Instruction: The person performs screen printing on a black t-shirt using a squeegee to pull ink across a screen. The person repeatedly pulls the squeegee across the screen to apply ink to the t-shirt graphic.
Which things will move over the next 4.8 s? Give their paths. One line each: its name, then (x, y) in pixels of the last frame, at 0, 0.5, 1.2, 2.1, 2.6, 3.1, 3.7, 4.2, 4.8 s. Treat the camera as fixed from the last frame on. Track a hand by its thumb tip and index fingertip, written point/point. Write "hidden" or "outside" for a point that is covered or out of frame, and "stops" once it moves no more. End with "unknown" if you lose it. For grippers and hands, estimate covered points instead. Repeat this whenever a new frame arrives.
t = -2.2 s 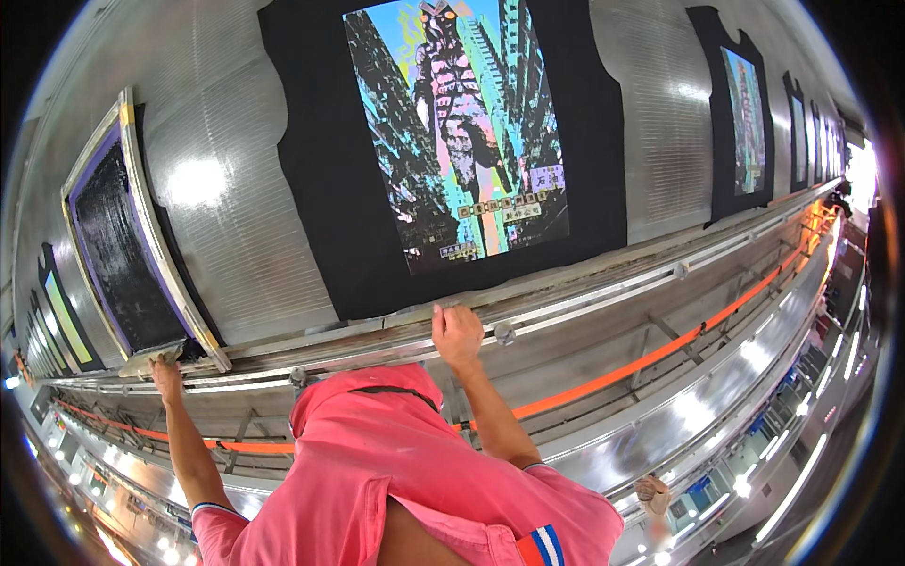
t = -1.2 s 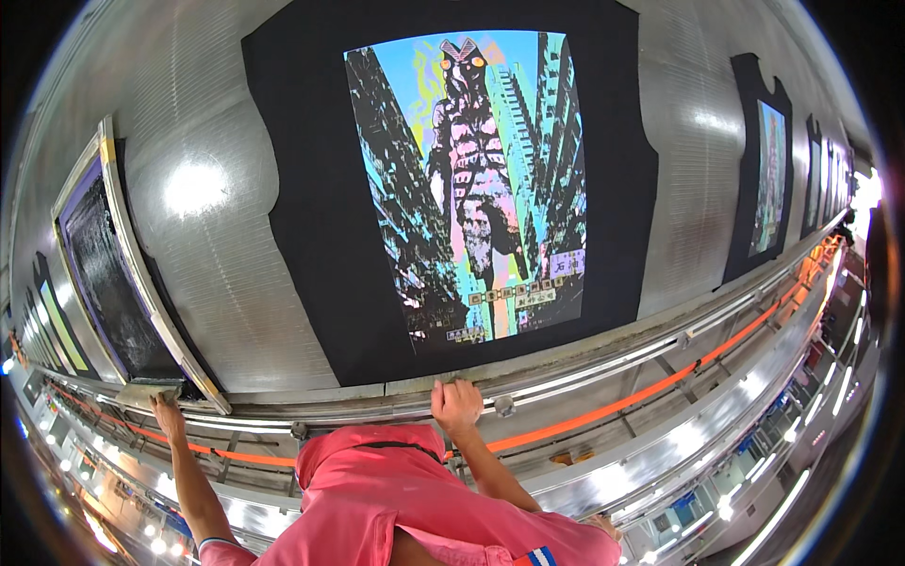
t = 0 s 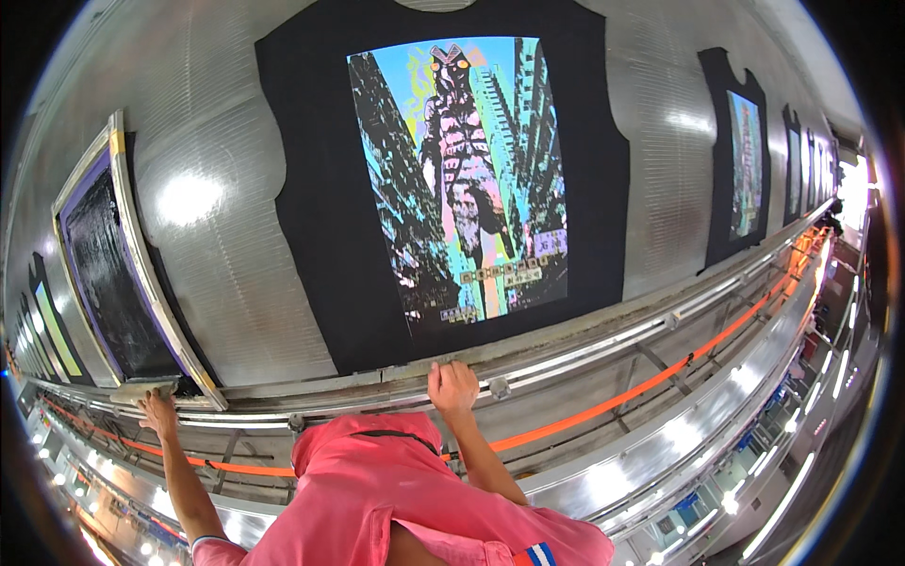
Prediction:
screen printing frame with purple border: (116, 272) (116, 272) (137, 275) (154, 278) (142, 273) (150, 282) stops
wooden squeegee: (144, 392) (152, 374) (165, 370) (155, 355) (122, 322) (82, 190) (115, 293) (163, 394) (86, 231)
left hand: (170, 403)/(156, 394) (150, 388)/(141, 375) (163, 377)/(162, 365) (146, 355)/(151, 349) (118, 321)/(122, 316) (72, 218)/(70, 210) (101, 303)/(101, 296) (144, 392)/(142, 385) (75, 252)/(74, 246)
right hand: (435, 365)/(444, 378) (446, 347)/(455, 361) (186, 241)/(200, 230) (191, 250)/(204, 240) (151, 272)/(163, 262) (101, 170)/(99, 161) (134, 282)/(130, 278) (189, 398)/(180, 391) (103, 215)/(103, 206)

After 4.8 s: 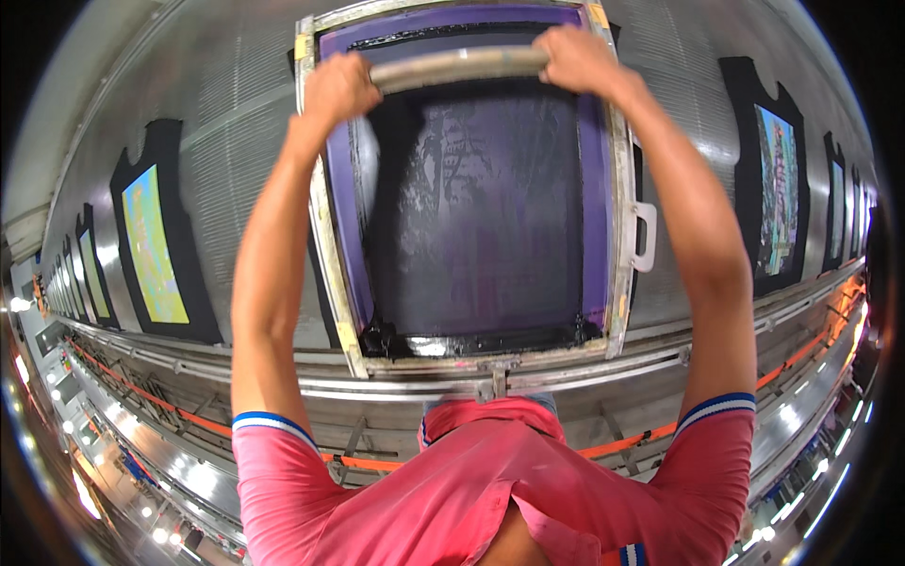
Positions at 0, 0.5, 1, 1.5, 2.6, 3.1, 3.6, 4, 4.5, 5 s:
screen printing frame with purple border: (474, 191) (474, 191) (474, 191) (474, 191) (471, 179) (471, 181) (470, 156) (436, 126) (396, 173) (438, 174)
wooden squeegee: (460, 65) (467, 166) (472, 268) (468, 316) (443, 10) (436, 170) (444, 353) (409, 340) (441, 377) (474, 363)
left hand: (372, 88)/(366, 78) (353, 47)/(354, 44) (381, 282)/(395, 265) (413, 330)/(403, 324) (402, 12)/(410, 6) (411, 174)/(429, 156) (437, 360)/(440, 336) (399, 341)/(401, 320) (412, 398)/(423, 374) (439, 387)/(453, 359)
right hand: (551, 66)/(543, 57) (535, 39)/(537, 27) (563, 261)/(547, 250) (531, 343)/(530, 304) (638, 205)/(638, 199) (635, 181)/(636, 181) (650, 160)/(655, 157) (655, 134)/(656, 131) (611, 196)/(602, 184) (631, 216)/(624, 207)

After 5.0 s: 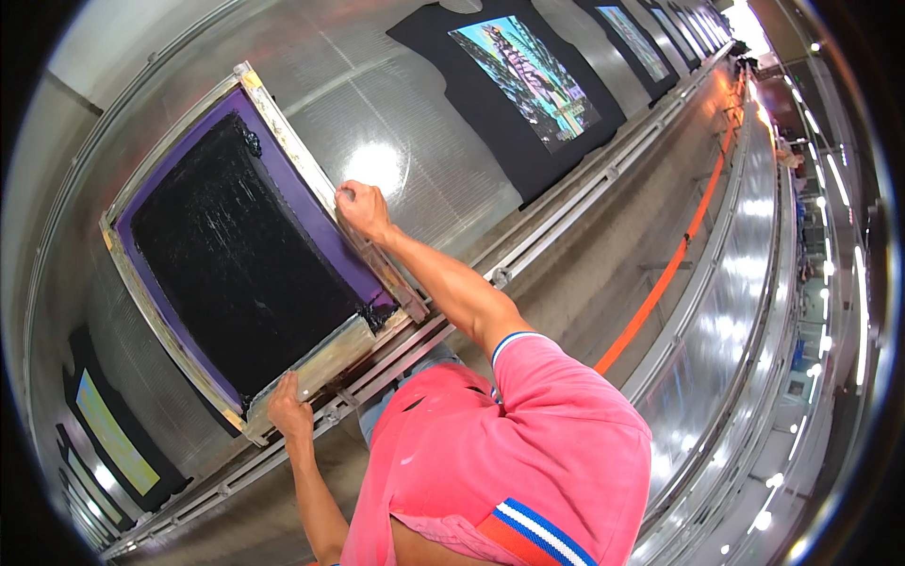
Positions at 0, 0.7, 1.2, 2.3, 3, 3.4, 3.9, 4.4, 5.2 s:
screen printing frame with purple border: (243, 255) (248, 260) (251, 262) (240, 256) (240, 258) (241, 265) (236, 259) (235, 274) (235, 274)
wooden squeegee: (311, 372) (307, 367) (293, 371) (281, 409) (278, 383) (282, 367) (268, 356) (208, 257) (206, 233)
left hand: (295, 402)/(290, 375) (288, 391)/(288, 369) (273, 392)/(275, 373) (266, 428)/(258, 408) (262, 408)/(260, 387) (264, 384)/(265, 370) (253, 378)/(255, 357) (197, 269)/(205, 254) (174, 271)/(177, 258)
right hand: (341, 194)/(339, 191) (339, 199)/(336, 197) (326, 211)/(327, 215) (310, 233)/(313, 233) (310, 222)/(311, 219) (316, 213)/(319, 211) (321, 205)/(324, 205) (265, 209)/(261, 208) (249, 188)/(243, 188)

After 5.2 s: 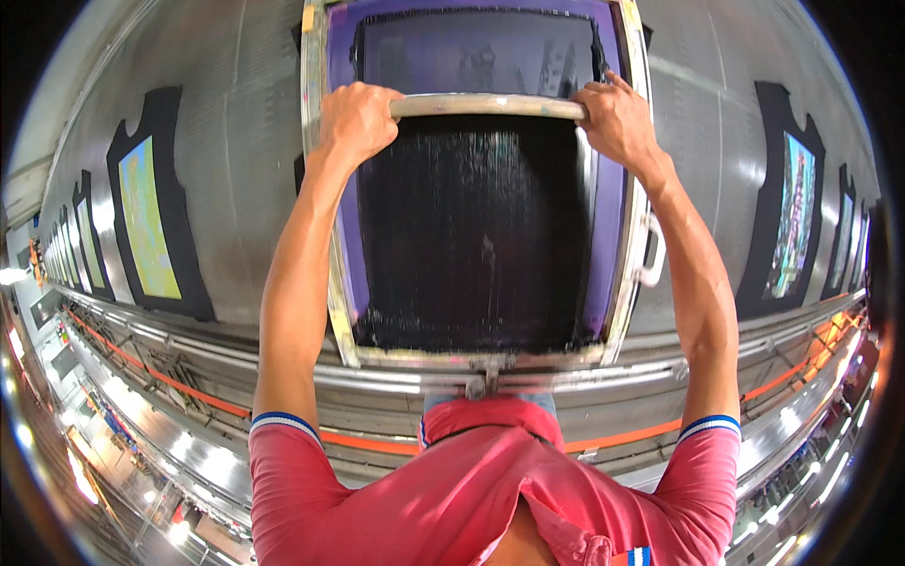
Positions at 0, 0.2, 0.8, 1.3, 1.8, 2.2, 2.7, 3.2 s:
screen printing frame with purple border: (475, 177) (475, 177) (475, 177) (475, 177) (475, 177) (475, 177) (475, 177) (459, 137)
wooden squeegee: (481, 106) (481, 219) (462, 360) (469, 7) (465, 48) (461, 276) (469, 313) (446, 260)
left hand: (381, 114)/(397, 98) (379, 227)/(397, 203) (381, 359)/(396, 340) (366, 28)/(370, 7) (366, 61)/(375, 47) (364, 280)/(387, 260) (438, 325)/(441, 300) (399, 268)/(402, 253)
right hand: (587, 113)/(579, 104) (583, 217)/(574, 217) (550, 370)/(541, 352) (578, 14)/(570, 3) (574, 54)/(576, 48) (564, 276)/(543, 262) (552, 317)/(568, 262) (624, 193)/(633, 183)

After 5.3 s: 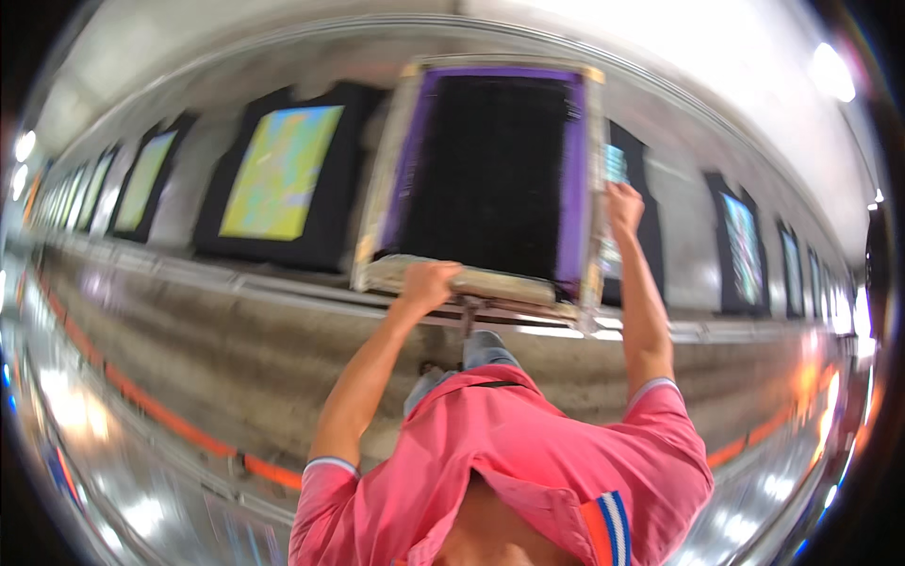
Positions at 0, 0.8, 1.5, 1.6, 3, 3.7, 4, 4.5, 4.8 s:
screen printing frame with purple border: (488, 181) (432, 194) (427, 199) (426, 202) (408, 198) (402, 198) (407, 197) stops
wooden squeegee: (464, 282) (415, 294) (412, 283) (410, 282) (357, 299) (360, 293) (356, 286) (384, 273) (394, 284)
left hand: (441, 284)/(455, 269) (388, 292)/(405, 281) (381, 281)/(396, 272) (384, 279)/(397, 269) (335, 296)/(347, 280) (334, 287)/(346, 273) (332, 290)/(345, 272) (363, 269)/(372, 261) (371, 283)/(385, 272)
right hand: (598, 181)/(597, 184) (531, 215)/(529, 215) (521, 212)/(519, 210) (517, 212)/(516, 212) (486, 215)/(486, 217) (483, 212)/(484, 214) (487, 209)/(491, 204) (492, 210)/(494, 209) (501, 208)/(502, 207)

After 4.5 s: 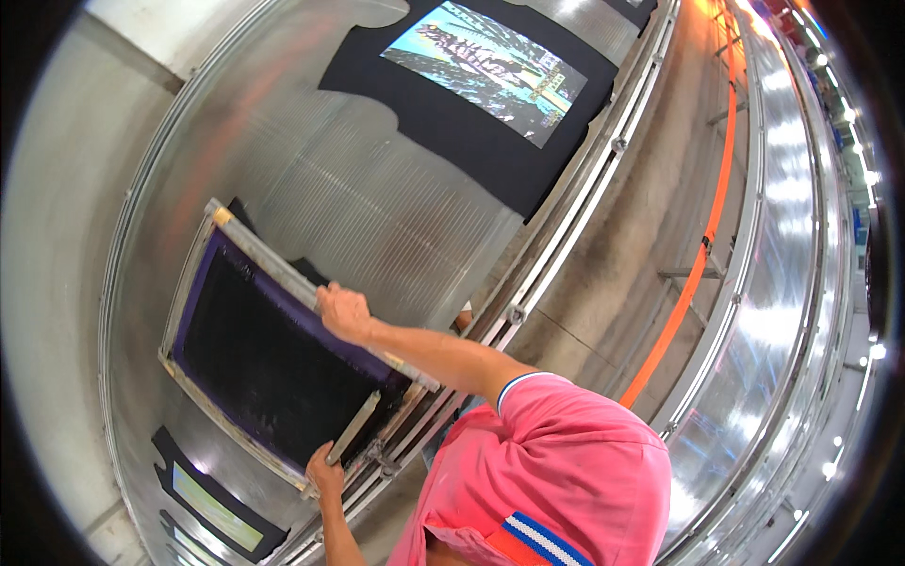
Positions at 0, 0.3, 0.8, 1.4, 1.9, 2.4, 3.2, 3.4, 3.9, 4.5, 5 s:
screen printing frame with purple border: (280, 361) (281, 352) (289, 359) (289, 359) (289, 359) (289, 359) (289, 359) (289, 359) (289, 359) (289, 359) (282, 333)
wooden squeegee: (346, 439) (361, 440) (296, 418) (192, 305) (236, 344) (358, 443) (194, 304) (201, 305) (276, 380) (348, 432) (335, 405)
left hand: (334, 458)/(330, 445) (352, 460)/(345, 443) (289, 435)/(284, 418) (188, 349)/(181, 339) (222, 385)/(223, 371) (334, 475)/(328, 459) (187, 349)/(179, 337) (185, 344)/(177, 332) (257, 421)/(257, 406) (341, 456)/(328, 448) (320, 433)/(317, 425)
right hand: (325, 303)/(326, 297) (329, 290)/(328, 285) (296, 327)/(298, 308) (210, 257)/(211, 255) (256, 299)/(251, 298) (391, 407)/(377, 405) (216, 258)/(213, 254) (219, 256)/(215, 247) (299, 332)/(296, 333) (357, 416)/(338, 385) (327, 292)/(331, 263)

